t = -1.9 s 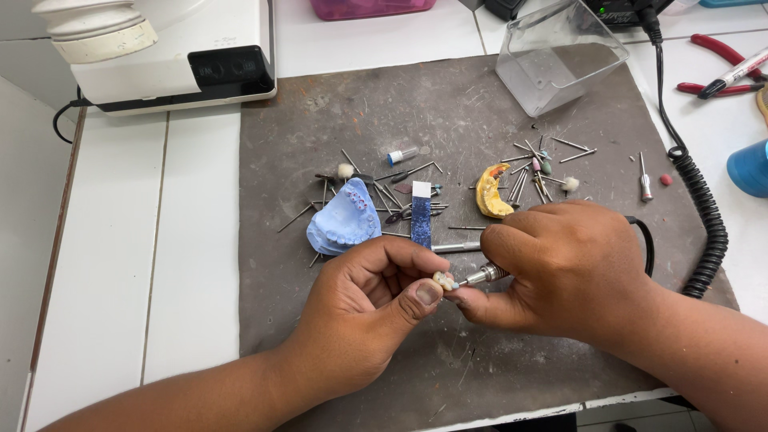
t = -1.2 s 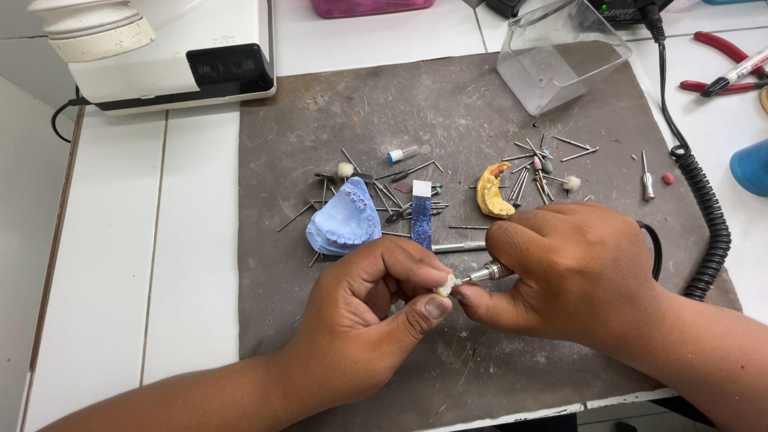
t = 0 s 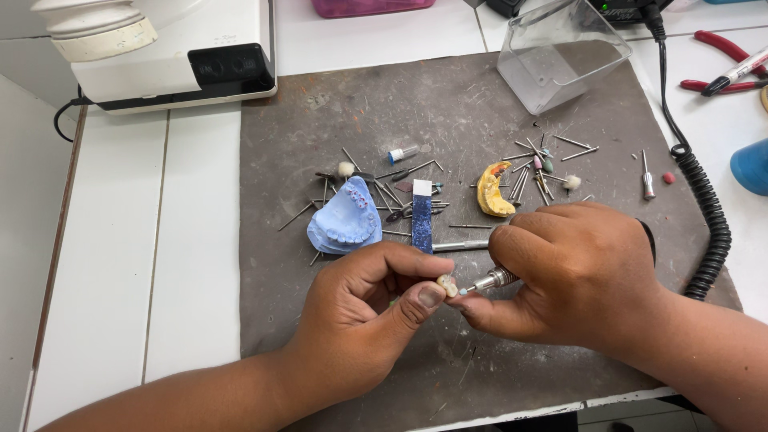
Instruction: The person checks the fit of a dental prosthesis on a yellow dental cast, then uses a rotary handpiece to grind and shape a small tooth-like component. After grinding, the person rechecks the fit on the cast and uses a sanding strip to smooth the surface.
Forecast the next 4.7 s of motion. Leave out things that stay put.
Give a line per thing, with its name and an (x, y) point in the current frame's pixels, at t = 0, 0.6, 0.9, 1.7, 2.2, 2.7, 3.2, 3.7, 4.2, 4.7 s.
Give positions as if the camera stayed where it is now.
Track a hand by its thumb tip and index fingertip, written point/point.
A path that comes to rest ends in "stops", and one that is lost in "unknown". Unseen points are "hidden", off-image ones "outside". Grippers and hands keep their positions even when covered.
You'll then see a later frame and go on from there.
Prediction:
left hand: (435, 294)/(447, 272) (434, 294)/(445, 283) (434, 291)/(445, 284) (435, 294)/(444, 286) (435, 293)/(440, 282) (437, 292)/(442, 280) (437, 291)/(442, 278) (435, 289)/(442, 284) stops
right hand: (458, 292)/(525, 271) (453, 305)/(522, 270) (450, 309)/(517, 270) (447, 306)/(516, 270) (451, 303)/(515, 269) (451, 302)/(520, 268) (452, 297)/(520, 267) (446, 310)/(514, 268) stops

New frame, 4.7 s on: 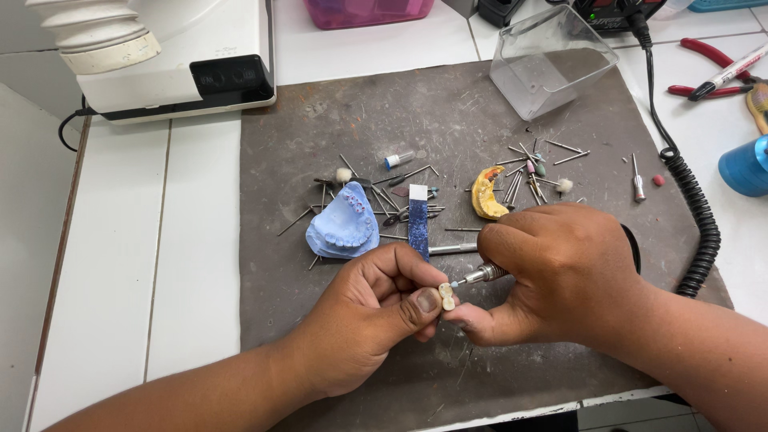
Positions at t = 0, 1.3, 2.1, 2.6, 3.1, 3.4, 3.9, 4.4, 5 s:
right hand: (447, 315)/(506, 267) (446, 319)/(510, 270) (447, 315)/(509, 268) (449, 309)/(510, 265) (446, 306)/(509, 266) (447, 305)/(512, 259) (448, 298)/(514, 268) stops

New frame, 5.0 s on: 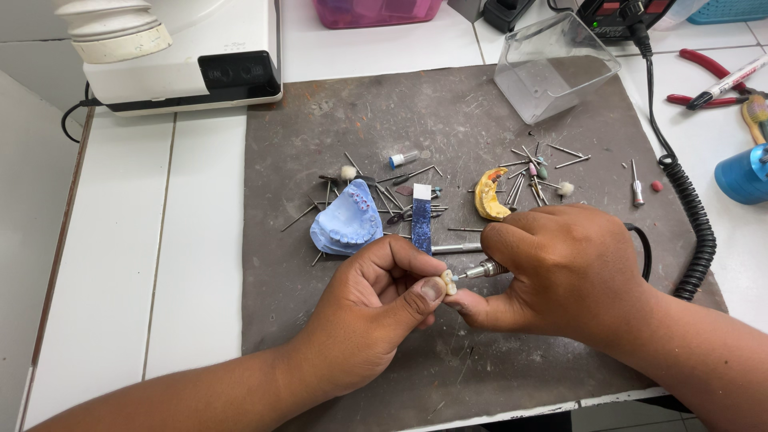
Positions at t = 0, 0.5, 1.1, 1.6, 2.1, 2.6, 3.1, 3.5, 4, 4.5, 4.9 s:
small ivory dental prosthesis: (449, 283) (449, 283) (449, 284) (452, 300) (455, 315) (457, 313) (453, 296) stops
corded rotary handpiece: (488, 268) (490, 265) (489, 268) (496, 279) (498, 289) (495, 291) (495, 277) (490, 273) stops
left hand: (436, 284)/(441, 274) (435, 284)/(441, 274) (438, 286)/(443, 276) (440, 295)/(441, 292) (446, 306)/(446, 302) (446, 306)/(446, 300) (438, 298)/(446, 287) stops
right hand: (451, 295)/(517, 269) (455, 296)/(515, 265) (456, 297)/(514, 265) (451, 317)/(518, 275) (452, 331)/(517, 283) (454, 333)/(516, 285) (450, 306)/(519, 273) (450, 307)/(513, 269) (446, 304)/(517, 269) (448, 304)/(515, 269) (449, 301)/(523, 269)

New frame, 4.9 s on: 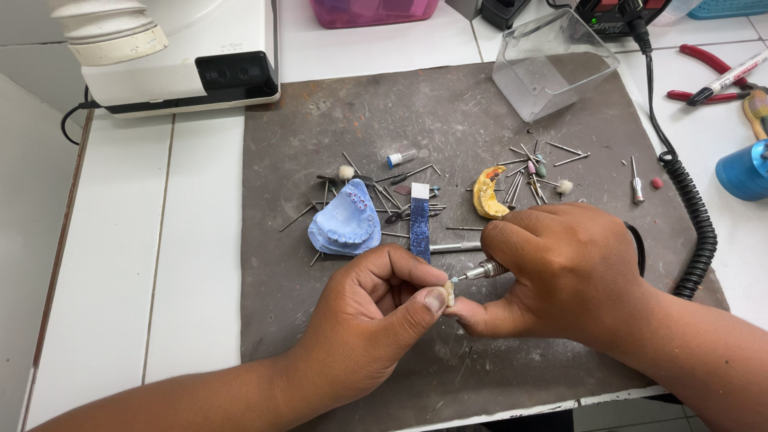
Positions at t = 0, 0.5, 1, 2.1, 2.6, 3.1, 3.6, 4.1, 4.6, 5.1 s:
left hand: (437, 297)/(440, 286) (436, 294)/(439, 283) (432, 291)/(439, 281) (437, 295)/(444, 284) (442, 297)/(441, 288) (441, 300)/(437, 292) (442, 301)/(437, 292) (440, 300)/(437, 289) (438, 299)/(427, 287) (439, 296)/(422, 285)

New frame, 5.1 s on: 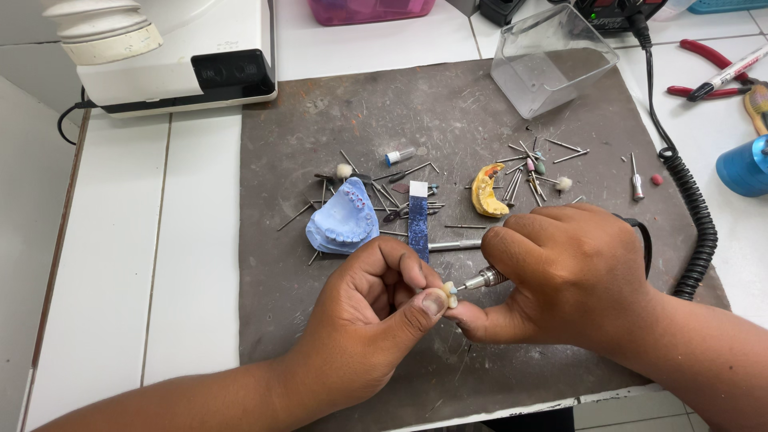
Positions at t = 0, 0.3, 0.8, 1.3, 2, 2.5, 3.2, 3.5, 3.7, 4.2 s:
small ivory dental prosthesis: (450, 294) (445, 288) (444, 289) (445, 289) (451, 296) (453, 292) (454, 302) (455, 310) (458, 312) (463, 314)
corded rotary handpiece: (488, 277) (486, 278) (486, 274) (486, 275) (506, 289) (510, 320) (520, 328) (504, 292) (501, 291) (495, 293)
left hand: (437, 297)/(420, 286) (435, 294)/(416, 282) (435, 294)/(410, 285) (435, 296)/(411, 286) (438, 297)/(450, 283) (434, 292)/(447, 282) (440, 308)/(452, 294) (441, 312)/(452, 305) (442, 311)/(453, 309) (446, 313)/(459, 311)
right hand: (447, 297)/(522, 272) (447, 296)/(518, 272) (446, 294)/(521, 272) (446, 294)/(524, 273) (452, 309)/(491, 260) (455, 316)/(469, 275) (462, 314)/(470, 278) (456, 321)/(515, 282) (453, 327)/(522, 284) (450, 327)/(512, 283)

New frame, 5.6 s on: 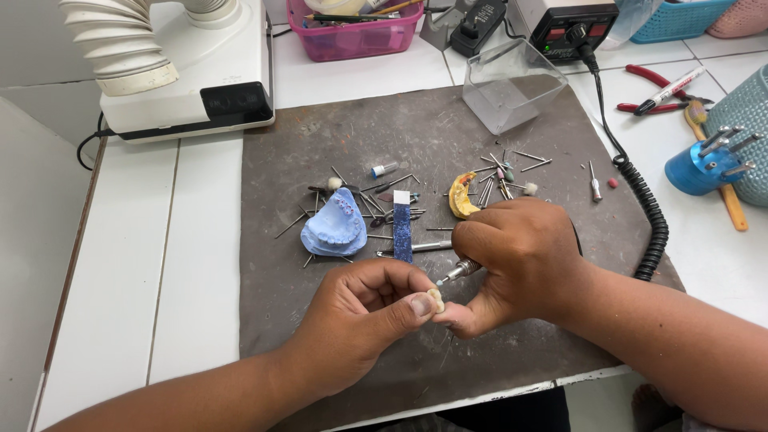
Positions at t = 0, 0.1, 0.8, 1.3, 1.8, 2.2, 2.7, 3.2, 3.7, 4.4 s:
right hand: (431, 315)/(478, 260) (430, 315)/(485, 263) (426, 311)/(495, 269) (427, 306)/(498, 272) (427, 309)/(494, 264) (427, 308)/(495, 267) (427, 308)/(487, 266) (427, 310)/(494, 270) stops

